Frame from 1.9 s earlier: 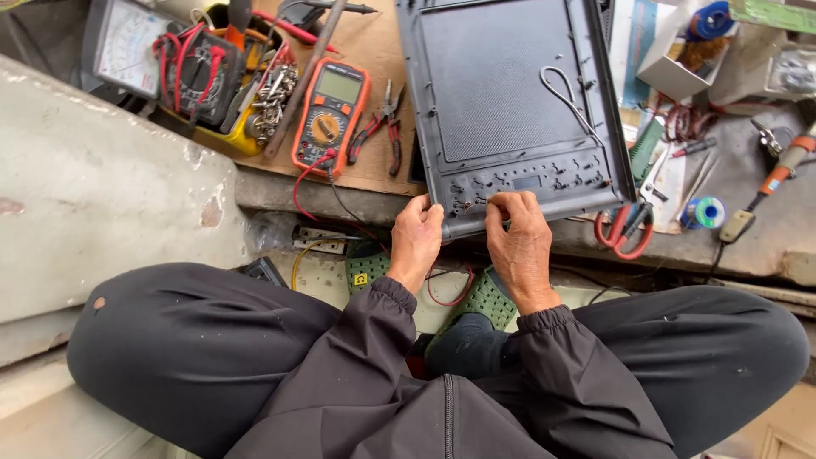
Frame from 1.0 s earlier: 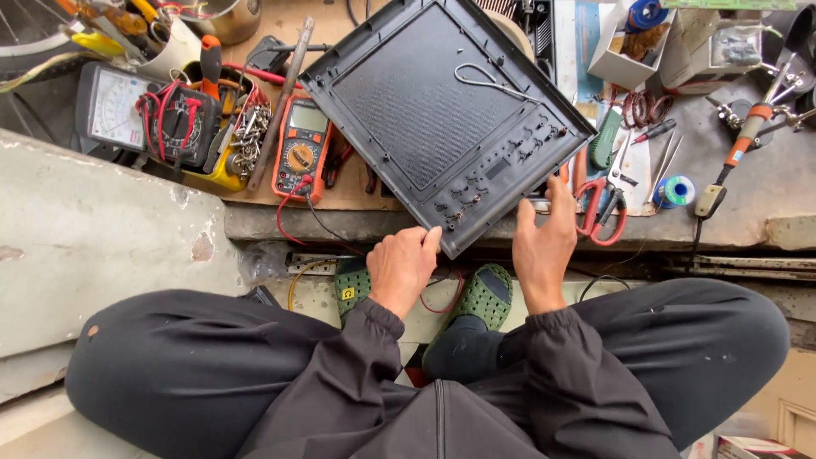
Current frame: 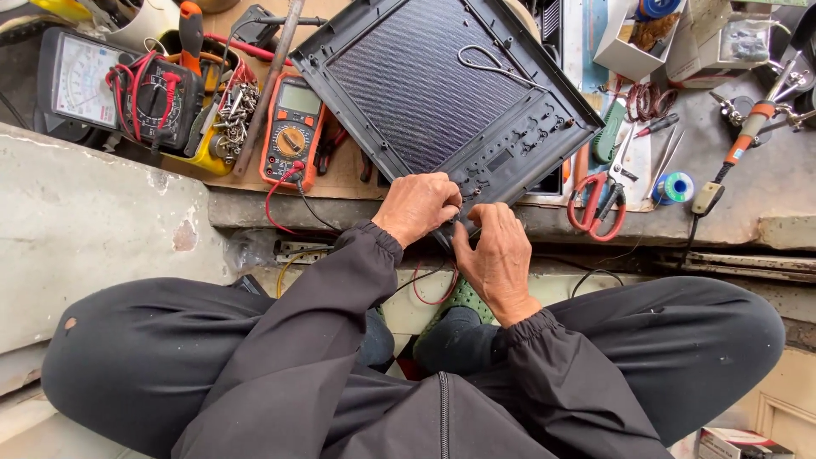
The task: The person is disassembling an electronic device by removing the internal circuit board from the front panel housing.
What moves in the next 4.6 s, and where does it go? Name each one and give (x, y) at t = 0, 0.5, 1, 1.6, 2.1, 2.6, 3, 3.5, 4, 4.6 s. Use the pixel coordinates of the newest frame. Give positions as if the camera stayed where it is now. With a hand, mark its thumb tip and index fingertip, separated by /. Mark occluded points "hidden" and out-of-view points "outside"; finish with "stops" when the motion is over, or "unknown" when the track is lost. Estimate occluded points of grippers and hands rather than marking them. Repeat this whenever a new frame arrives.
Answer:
left hand: (452, 209)/(446, 210) (452, 209)/(448, 208) (451, 211)/(451, 207) (452, 208)/(446, 204) (454, 206)/(449, 204) (457, 210)/(453, 204) (458, 209)/(455, 204) stops
right hand: (458, 227)/(470, 218) (474, 204)/(478, 205) (481, 202)/(484, 206) (462, 226)/(466, 201) (468, 214)/(467, 208) (471, 212)/(469, 207) (474, 210)/(472, 205) (475, 207)/(473, 205) (476, 207)/(474, 210) (488, 222)/(491, 209)

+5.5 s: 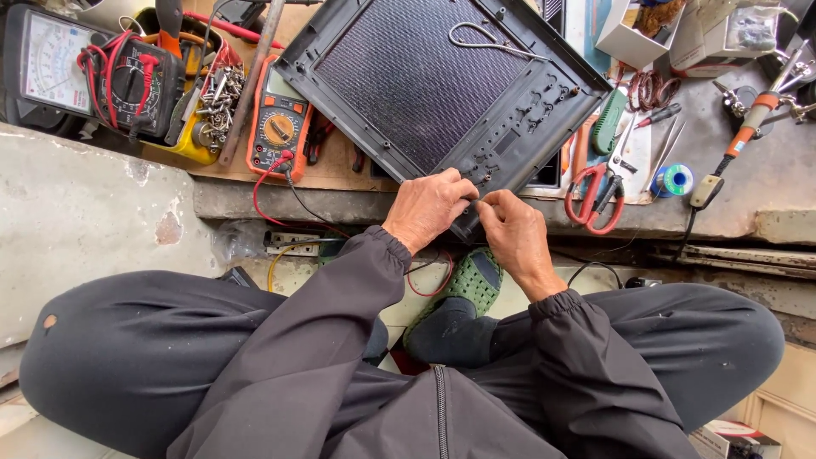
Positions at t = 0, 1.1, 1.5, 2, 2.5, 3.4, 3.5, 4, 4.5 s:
right hand: (481, 211)/(481, 208) (480, 200)/(479, 200) (478, 202)/(479, 208) (478, 194)/(474, 203) (474, 210)/(475, 190) (472, 196)/(476, 201) (472, 195)/(475, 196) (481, 195)/(477, 204) (467, 202)/(468, 201)

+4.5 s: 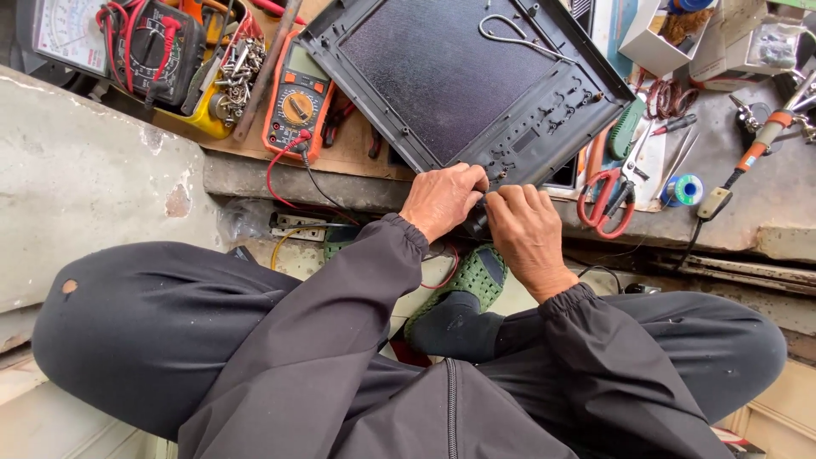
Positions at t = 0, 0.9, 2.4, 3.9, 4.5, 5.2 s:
right hand: (489, 199)/(491, 199) (490, 194)/(494, 196) (494, 201)/(489, 194) (507, 195)/(504, 194) (498, 198)/(498, 200) (498, 197)/(500, 209)

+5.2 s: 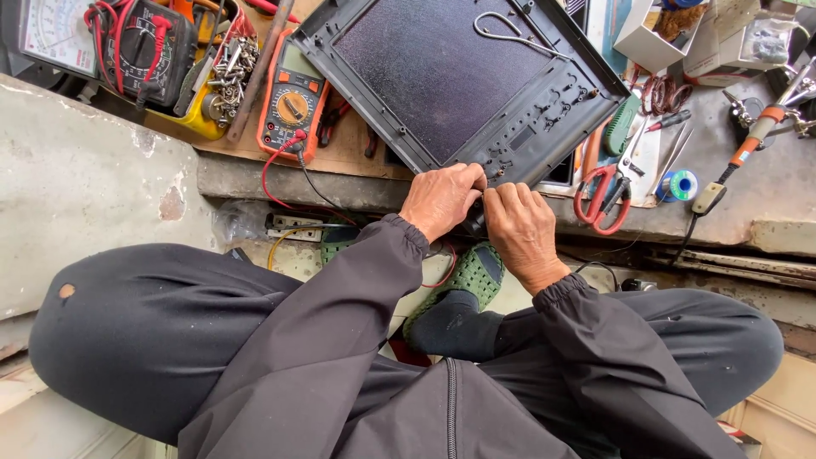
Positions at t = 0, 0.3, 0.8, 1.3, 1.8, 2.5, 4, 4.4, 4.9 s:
left hand: (476, 195)/(473, 187) (476, 194)/(475, 187) (478, 195)/(475, 188) (479, 196)/(476, 188) (477, 195)/(474, 186) (479, 195)/(475, 187) (482, 202)/(476, 193) (481, 210)/(476, 194) (472, 220)/(475, 187)

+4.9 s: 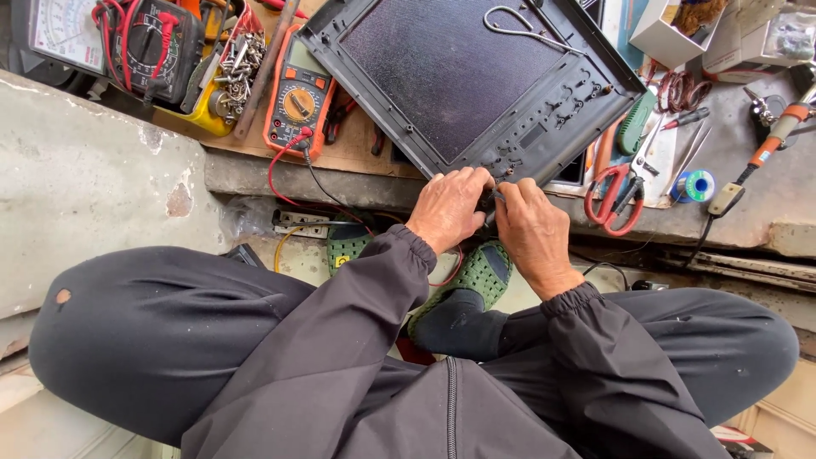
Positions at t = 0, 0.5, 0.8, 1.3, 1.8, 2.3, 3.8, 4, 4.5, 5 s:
left hand: (480, 217)/(483, 184) (478, 213)/(482, 183) (479, 212)/(482, 181) (478, 212)/(483, 184) (476, 210)/(482, 185) (476, 209)/(482, 183) (481, 212)/(487, 186) (485, 214)/(491, 191) (497, 218)/(500, 192) (510, 218)/(514, 192)
right hand: (499, 200)/(502, 190) (499, 194)/(501, 201) (496, 195)/(501, 196) (511, 187)/(510, 188) (507, 192)/(493, 188) (503, 189)/(501, 195) (501, 193)/(496, 200) (506, 193)/(500, 201) (645, 185)/(629, 176) (624, 216)/(630, 216)

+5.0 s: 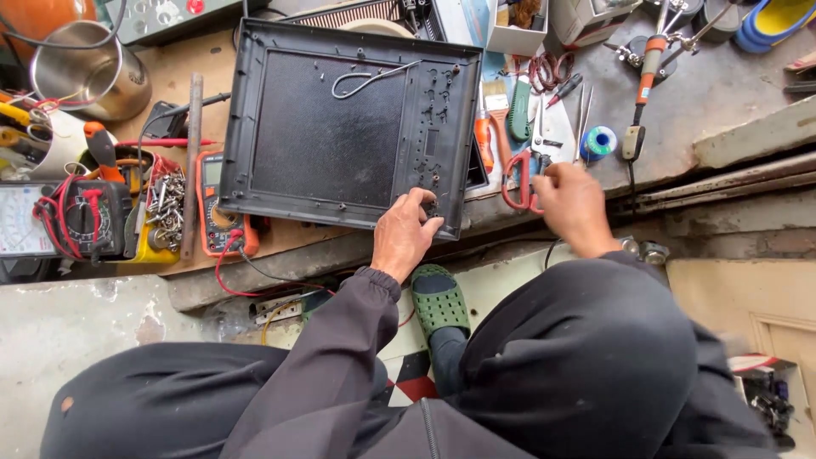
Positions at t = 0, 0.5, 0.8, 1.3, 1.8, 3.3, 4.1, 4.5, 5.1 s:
red-handled scissors: (533, 156) (535, 160) (548, 210) (484, 250) (485, 247) (520, 233) (546, 169) stops
left hand: (439, 226)/(432, 203) (447, 214)/(437, 193) (447, 216)/(438, 193) (445, 214)/(445, 196) (443, 208)/(442, 198) (441, 208)/(438, 198) (439, 199)/(427, 203) (438, 197)/(433, 199) (403, 200)/(411, 193)
right hand: (536, 181)/(546, 177) (520, 182)/(533, 187) (535, 242)/(532, 232) (464, 259)/(489, 299) (465, 252)/(499, 293) (505, 251)/(509, 272) (457, 213)/(461, 199) (463, 211)/(453, 202) (463, 217)/(451, 213)

